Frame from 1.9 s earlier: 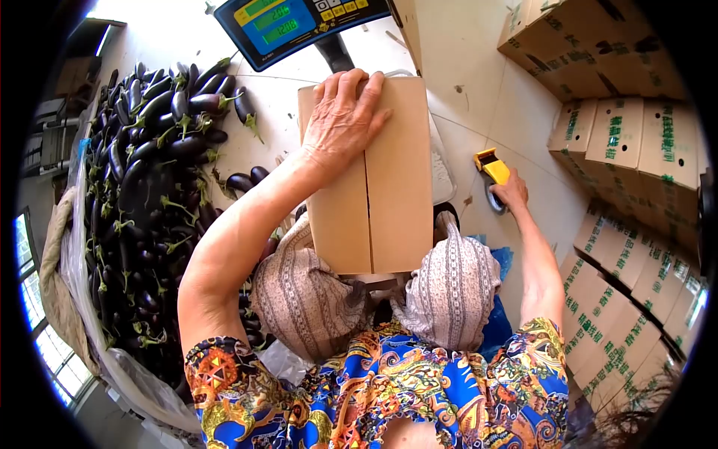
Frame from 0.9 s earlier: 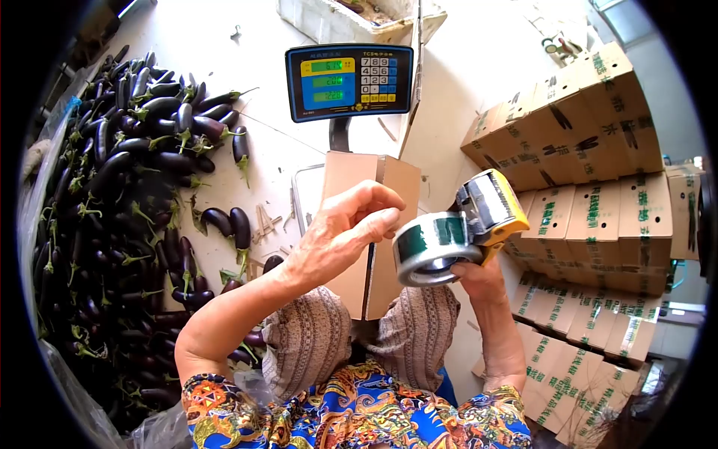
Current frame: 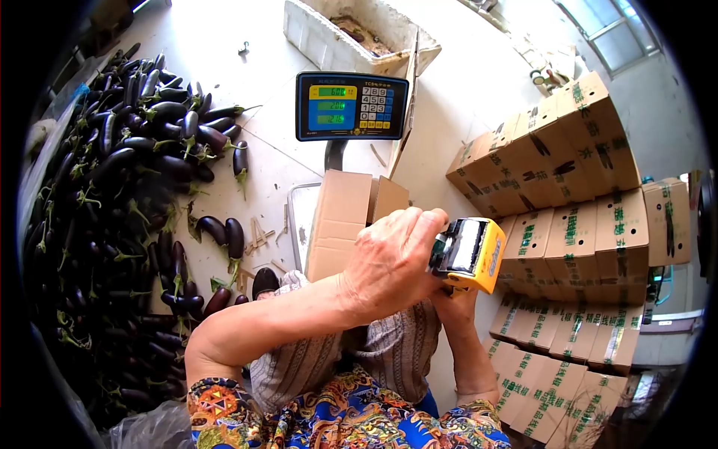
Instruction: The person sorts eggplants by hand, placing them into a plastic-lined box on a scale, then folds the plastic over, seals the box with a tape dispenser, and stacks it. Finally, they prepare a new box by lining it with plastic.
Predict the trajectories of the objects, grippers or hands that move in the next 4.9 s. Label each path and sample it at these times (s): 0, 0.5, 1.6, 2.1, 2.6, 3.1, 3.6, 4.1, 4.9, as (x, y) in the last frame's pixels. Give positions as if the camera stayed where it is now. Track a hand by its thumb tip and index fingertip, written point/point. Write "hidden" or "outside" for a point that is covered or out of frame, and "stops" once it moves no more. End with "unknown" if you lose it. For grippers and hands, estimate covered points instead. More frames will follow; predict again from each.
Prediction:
filled cardboard box: (353, 224) (353, 224) (353, 224) (353, 224) (353, 224) (353, 224) (353, 224) (358, 241) (354, 247)
yellow tape dispenser: (466, 256) (453, 249) (368, 243) (368, 241) (374, 244) (370, 242) (372, 243) (375, 243) (378, 243)
left hand: (431, 262)/(444, 220) (417, 217)/(414, 213) (267, 216)/(271, 228) (288, 224)/(289, 234) (255, 210)/(260, 221) (293, 224)/(296, 231) (300, 223)/(298, 219) (375, 197)/(371, 163) (373, 197)/(367, 177)
right hand: (418, 284)/(439, 250) (415, 281)/(445, 242) (385, 261)/(390, 223) (386, 259)/(386, 221) (396, 259)/(391, 217) (390, 257)/(386, 219) (394, 256)/(390, 222) (397, 259)/(396, 224) (399, 266)/(399, 224)

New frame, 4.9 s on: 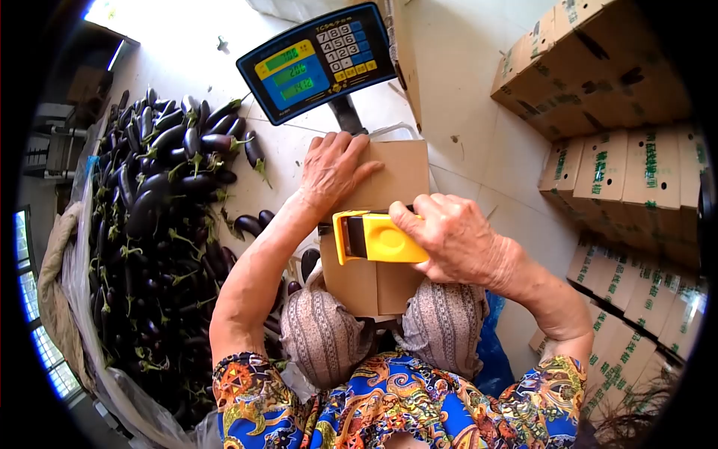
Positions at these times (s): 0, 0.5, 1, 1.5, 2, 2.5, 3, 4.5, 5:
filled cardboard box: (376, 224) (373, 229) (375, 227) (397, 230) (356, 225) (355, 221) (356, 221) (344, 225) (346, 224)
yellow tape dispenser: (379, 237) (451, 231) (455, 218) (471, 245) (357, 225) (445, 246) (434, 234) (359, 238) (468, 253)
left hand: (378, 164)/(364, 140) (374, 164)/(362, 140) (317, 192)/(342, 190) (353, 192)/(380, 194) (313, 192)/(306, 171) (308, 188)/(303, 174) (307, 189)/(319, 192) (303, 179)/(307, 163) (300, 179)/(307, 164)
right hand: (416, 256)/(400, 208) (479, 244)/(475, 208) (468, 231)/(469, 206) (486, 259)/(491, 230) (390, 249)/(389, 209) (466, 265)/(473, 237) (445, 244)/(450, 225) (399, 264)/(398, 223) (473, 268)/(488, 243)

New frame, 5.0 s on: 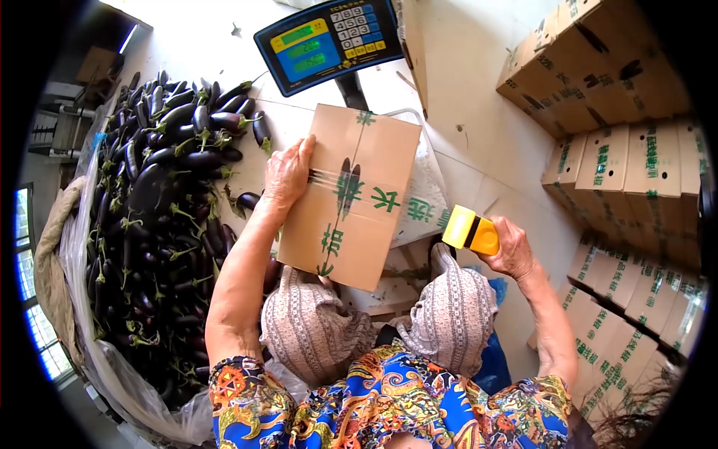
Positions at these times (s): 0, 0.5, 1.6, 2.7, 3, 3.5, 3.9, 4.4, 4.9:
filled cardboard box: (349, 195) (346, 198) (421, 219) (409, 190) (414, 192) (405, 196) stops
yellow tape dispenser: (470, 231) (485, 245) (529, 145) (497, 198) (486, 209) (428, 192) (402, 190) (391, 186) (382, 185)
left hand: (306, 149)/(314, 136) (309, 141)/(308, 140) (462, 247)/(484, 202) (330, 144)/(323, 128) (350, 138)/(333, 122) (370, 170)/(389, 172) (347, 168)/(360, 176) (246, 163)/(254, 173) (274, 170)/(280, 180)
right hand: (475, 247)/(490, 221) (490, 258)/(502, 241) (554, 131)/(511, 123) (510, 199)/(496, 182) (494, 211)/(493, 191) (420, 231)/(440, 174) (410, 229)/(413, 173) (409, 219)/(411, 169) (398, 210)/(402, 171)

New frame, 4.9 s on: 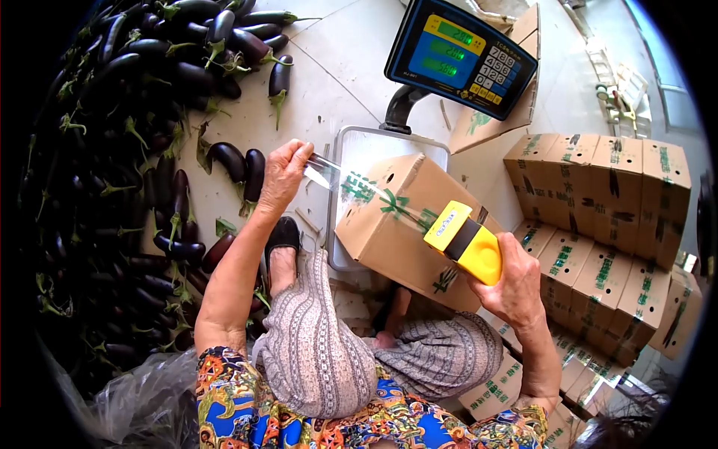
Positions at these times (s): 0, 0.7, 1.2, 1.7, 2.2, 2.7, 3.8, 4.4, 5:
filled cardboard box: (417, 232) (418, 230) (419, 232) (438, 241) (465, 252) (473, 256) (472, 259) (415, 238) (510, 255)
yellow tape dispenser: (463, 242) (474, 244) (480, 248) (434, 231) (478, 280) (429, 269) (430, 259) (436, 316) (436, 316)
left hand: (311, 146)/(309, 161) (360, 189)/(358, 177) (405, 156)/(403, 140) (438, 181)/(427, 130) (432, 175)/(419, 131) (433, 166)/(416, 125) (431, 158)/(411, 147) (415, 155)/(415, 154) (505, 167)/(498, 164)
right hand: (469, 271)/(494, 243) (467, 268)/(487, 238) (473, 269)/(491, 238) (482, 278)/(504, 249) (508, 305)/(525, 292) (465, 289)/(485, 277) (456, 272)/(459, 269) (470, 242)/(453, 236) (526, 290)/(510, 274)

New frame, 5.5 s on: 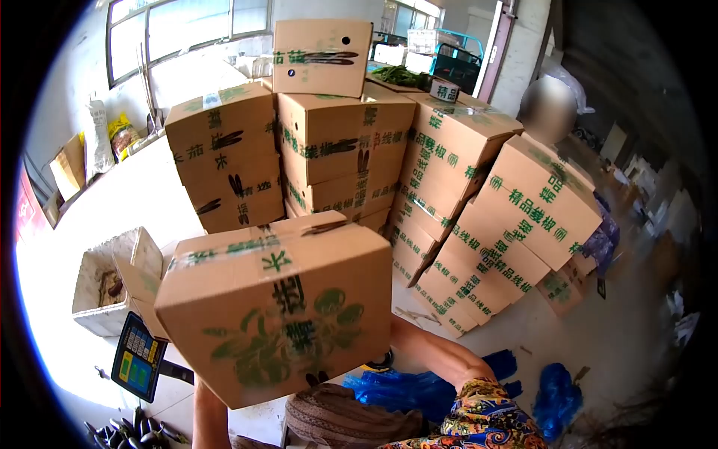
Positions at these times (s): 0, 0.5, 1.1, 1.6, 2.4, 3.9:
filled cardboard box: (278, 305) (411, 213) (483, 81) hidden hidden hidden
empty foldable cardboard box: (140, 292) (140, 292) (140, 292) (140, 292) (140, 292) outside
left hand: (185, 322)/(201, 308) (290, 182)/(320, 170) (427, 155)/(418, 145) (178, 382)/(183, 373) outside outside/(140, 444)
right hand: (355, 283)/(339, 291) (484, 245)/(450, 243) (488, 116)/(491, 105) (349, 238)/(344, 233) (168, 351)/(165, 316) (270, 448)/(262, 437)

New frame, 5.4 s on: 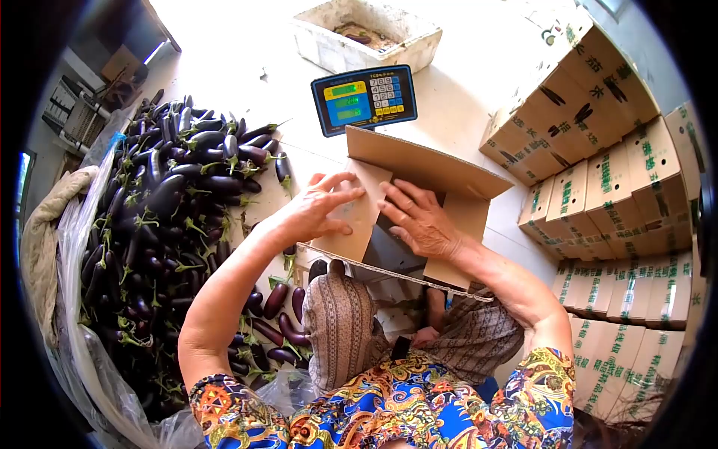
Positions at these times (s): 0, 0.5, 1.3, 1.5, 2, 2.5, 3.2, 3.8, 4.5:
empty foldable cardboard box: (404, 213) (414, 215) (411, 206) (408, 204) (411, 205) (406, 206) (394, 216) (405, 221) (395, 228)
left hand: (344, 235)/(362, 193) (353, 199)/(348, 166) (350, 179)/(336, 158) (349, 180)/(334, 159) (352, 181)/(336, 158) (344, 181)/(334, 161) (336, 153)/(351, 153) (362, 166)/(350, 159) (368, 161)/(360, 156)
right hand: (397, 228)/(380, 198) (401, 229)/(372, 208) (466, 176)/(493, 132) (474, 179)/(488, 178) (490, 188)/(487, 191) (442, 181)/(454, 163) (437, 227)/(436, 191) (435, 231)/(436, 192) (476, 310)/(493, 311)

